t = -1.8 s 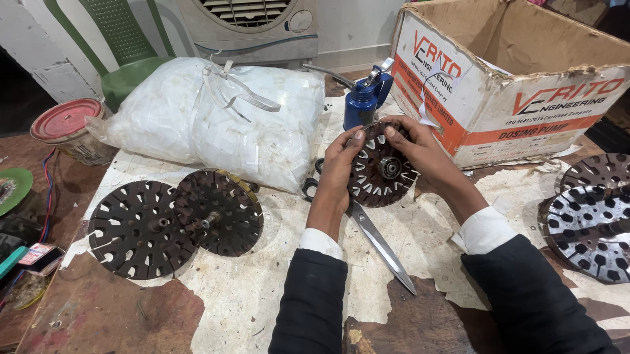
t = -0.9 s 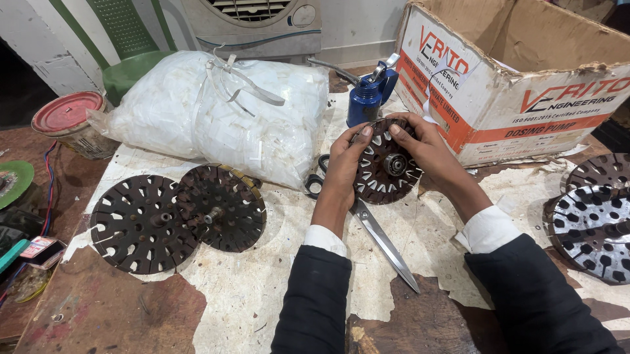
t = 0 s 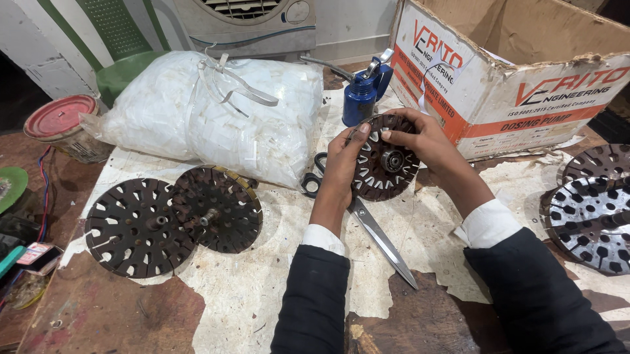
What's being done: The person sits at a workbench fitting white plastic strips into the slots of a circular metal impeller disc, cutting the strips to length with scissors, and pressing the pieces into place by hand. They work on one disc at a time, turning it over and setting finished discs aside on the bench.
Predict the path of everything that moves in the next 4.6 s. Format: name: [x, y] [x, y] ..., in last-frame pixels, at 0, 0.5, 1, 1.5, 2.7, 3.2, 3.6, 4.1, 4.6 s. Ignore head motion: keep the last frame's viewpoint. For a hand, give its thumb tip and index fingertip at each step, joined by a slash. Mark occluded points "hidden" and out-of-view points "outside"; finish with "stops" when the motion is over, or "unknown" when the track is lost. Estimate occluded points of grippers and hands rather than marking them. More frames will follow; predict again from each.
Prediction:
small white plastic strip: hidden hidden hidden hidden hidden [382, 134] [376, 132] [370, 130] [378, 121]
left hand: [366, 124]/[376, 128] [364, 127]/[374, 134] [359, 127]/[371, 133] [345, 127]/[357, 129] [365, 137]/[365, 125] [372, 138]/[373, 136] [372, 135]/[372, 140] [370, 132]/[367, 130] [373, 131]/[369, 122]
right hand: [385, 136]/[383, 120] [396, 121]/[382, 117] [420, 95]/[377, 118] [432, 182]/[438, 166] [429, 150]/[434, 142] [389, 131]/[383, 117] [382, 129]/[381, 125] [379, 133]/[380, 126] [386, 124]/[386, 117]

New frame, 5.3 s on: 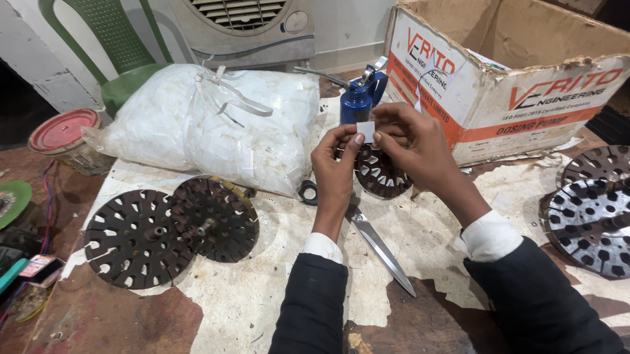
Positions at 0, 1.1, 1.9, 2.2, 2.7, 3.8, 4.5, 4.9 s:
small white plastic strip: [365, 131] [376, 134] [370, 130] [370, 130] [373, 135] [393, 135] [388, 133] hidden
left hand: [361, 136]/[359, 130] [370, 132]/[372, 124] [363, 127]/[364, 122] [362, 127]/[365, 124] [366, 128]/[368, 128] [347, 135]/[351, 138] [358, 129]/[373, 131] [355, 131]/[371, 132]
right hand: [379, 135]/[375, 117] [387, 128]/[382, 125] [372, 143]/[366, 112] [377, 144]/[371, 118] [378, 150]/[377, 125] [397, 133]/[394, 134] [393, 131]/[395, 134] [385, 131]/[390, 134]

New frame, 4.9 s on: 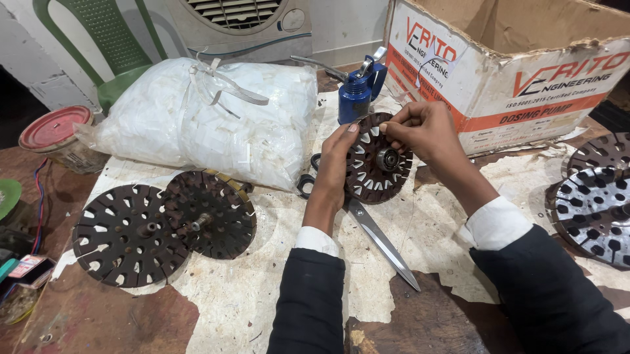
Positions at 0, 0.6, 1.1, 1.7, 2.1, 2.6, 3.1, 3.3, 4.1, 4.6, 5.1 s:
left hand: [354, 126]/[370, 127] [343, 129]/[362, 127] [341, 134]/[356, 129] [367, 135]/[347, 122] [364, 135]/[348, 126] [353, 127]/[347, 126] [363, 130]/[351, 129] [347, 120]/[350, 125] [336, 126]/[357, 132] stops
right hand: [385, 125]/[390, 129] [374, 129]/[382, 130] [378, 137]/[378, 116] [373, 135]/[362, 126] [375, 131]/[367, 125] [367, 138]/[362, 133] [384, 123]/[368, 129] [382, 124]/[370, 130] [381, 135]/[371, 126] [382, 133]/[372, 123] [383, 130]/[389, 117]

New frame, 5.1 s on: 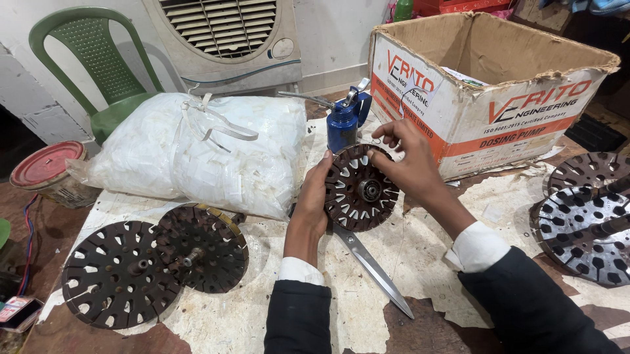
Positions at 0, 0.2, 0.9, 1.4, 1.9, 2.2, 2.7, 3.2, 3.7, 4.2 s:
left hand: [327, 151]/[348, 157] [340, 150]/[363, 157] [342, 173]/[345, 161] [346, 172]/[351, 158] [343, 164]/[353, 155] [345, 165]/[355, 155] [348, 166]/[357, 156] [345, 164]/[356, 156] [346, 168]/[356, 159] [318, 147]/[349, 157]
right hand: [372, 153]/[377, 140] [375, 157]/[382, 150] [368, 170]/[371, 158] [363, 165]/[370, 160] [360, 168]/[367, 164] [359, 168]/[370, 167] [358, 165]/[377, 166] [359, 164]/[375, 166] [357, 168]/[371, 170] [356, 174]/[371, 167]

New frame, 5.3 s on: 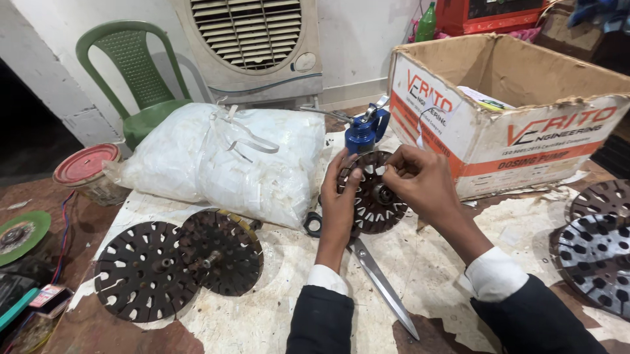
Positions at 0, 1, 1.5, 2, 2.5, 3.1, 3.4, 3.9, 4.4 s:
slotted metal disc with white inserts: [374, 193] [391, 155] stops
large black-handled scissors: [358, 249] [358, 249] [354, 238] [362, 224] [362, 172] [343, 181] [341, 184] [357, 174] [354, 175]
small white plastic strip: [381, 170] [333, 194] [318, 179] [296, 174] [316, 176] [337, 179] hidden hidden hidden
left hand: [358, 170]/[348, 152] [332, 186]/[329, 172] [317, 179]/[316, 172] [294, 172]/[292, 167] [350, 186]/[352, 177] [329, 182]/[332, 174] [328, 178]/[333, 175] [333, 172]/[335, 164] [325, 170]/[331, 173]
right hand: [388, 169]/[391, 170] [345, 204]/[350, 195] [357, 247]/[354, 225] [365, 229]/[368, 210] [354, 168]/[358, 174] [343, 197]/[344, 174] [343, 191]/[341, 178] [339, 176]/[343, 173] [336, 172]/[343, 171]

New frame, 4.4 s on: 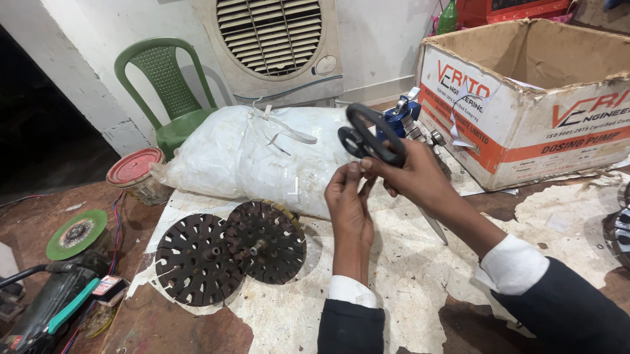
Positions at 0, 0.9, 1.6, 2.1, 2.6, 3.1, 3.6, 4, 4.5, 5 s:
large black-handled scissors: [394, 162] [360, 191] [353, 188] [356, 183] [370, 176] [374, 167] [374, 181] stops
left hand: [354, 166]/[360, 168] [327, 174]/[330, 169] [317, 169]/[324, 169] [319, 169]/[318, 166] [330, 168]/[332, 167] [330, 168]/[329, 168] [338, 168]/[335, 166] [332, 166]/[329, 163] [334, 167]/[331, 165] [337, 170]/[334, 167]
right hand: [367, 166]/[374, 165] [394, 209]/[388, 206] [392, 218]/[367, 178] [367, 221]/[382, 187] [378, 209]/[400, 179] [378, 209]/[397, 182] [401, 212]/[401, 205] [403, 212]/[406, 209] [398, 213]/[407, 209] [405, 214]/[413, 208]

